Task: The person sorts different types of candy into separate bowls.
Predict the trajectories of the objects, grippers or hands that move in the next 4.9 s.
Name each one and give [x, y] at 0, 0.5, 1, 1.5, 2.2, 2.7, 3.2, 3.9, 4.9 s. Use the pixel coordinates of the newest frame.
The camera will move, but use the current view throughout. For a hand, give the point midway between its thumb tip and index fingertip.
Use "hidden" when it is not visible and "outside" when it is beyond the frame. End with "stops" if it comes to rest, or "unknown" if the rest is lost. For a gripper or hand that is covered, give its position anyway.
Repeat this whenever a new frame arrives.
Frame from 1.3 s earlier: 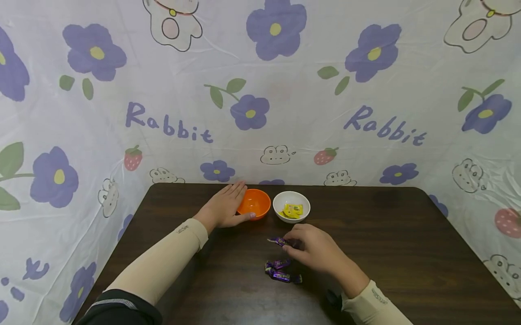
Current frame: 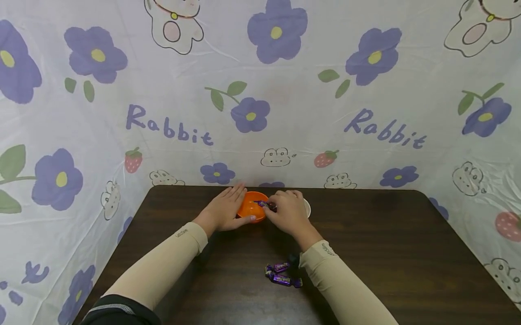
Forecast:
purple wrapped candy: [265, 205] [250, 212] stops
purple wrapped candy: [282, 281] [282, 281] [282, 281] [282, 281] [282, 281] [282, 281] [282, 281] [279, 282] [270, 279]
right hand: [269, 203] [271, 202] [275, 208] [282, 222] [290, 252] [294, 264] [290, 271] [283, 272] [276, 270]

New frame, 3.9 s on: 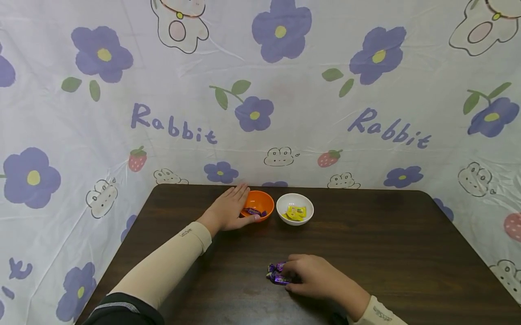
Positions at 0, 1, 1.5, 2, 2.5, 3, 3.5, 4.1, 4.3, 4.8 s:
purple wrapped candy: [282, 281] [273, 278] [274, 258] [276, 232] [273, 221] [268, 211] [261, 213] [256, 211] stops
right hand: [286, 271] [279, 269] [280, 252] [281, 229] [277, 219] [274, 209] [270, 205] [272, 207] [274, 211] [282, 227]

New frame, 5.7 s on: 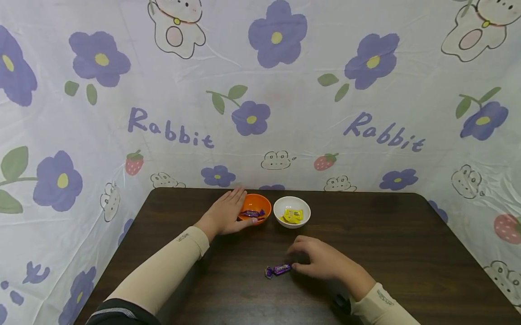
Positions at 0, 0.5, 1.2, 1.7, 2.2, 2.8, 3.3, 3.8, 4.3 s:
purple wrapped candy: [281, 269] [281, 269] [281, 270] [275, 273] [274, 256] [271, 230] [272, 216] [267, 207] [254, 214]
right hand: [291, 251] [290, 257] [286, 260] [281, 262] [281, 248] [277, 227] [277, 214] [273, 205] [267, 202]

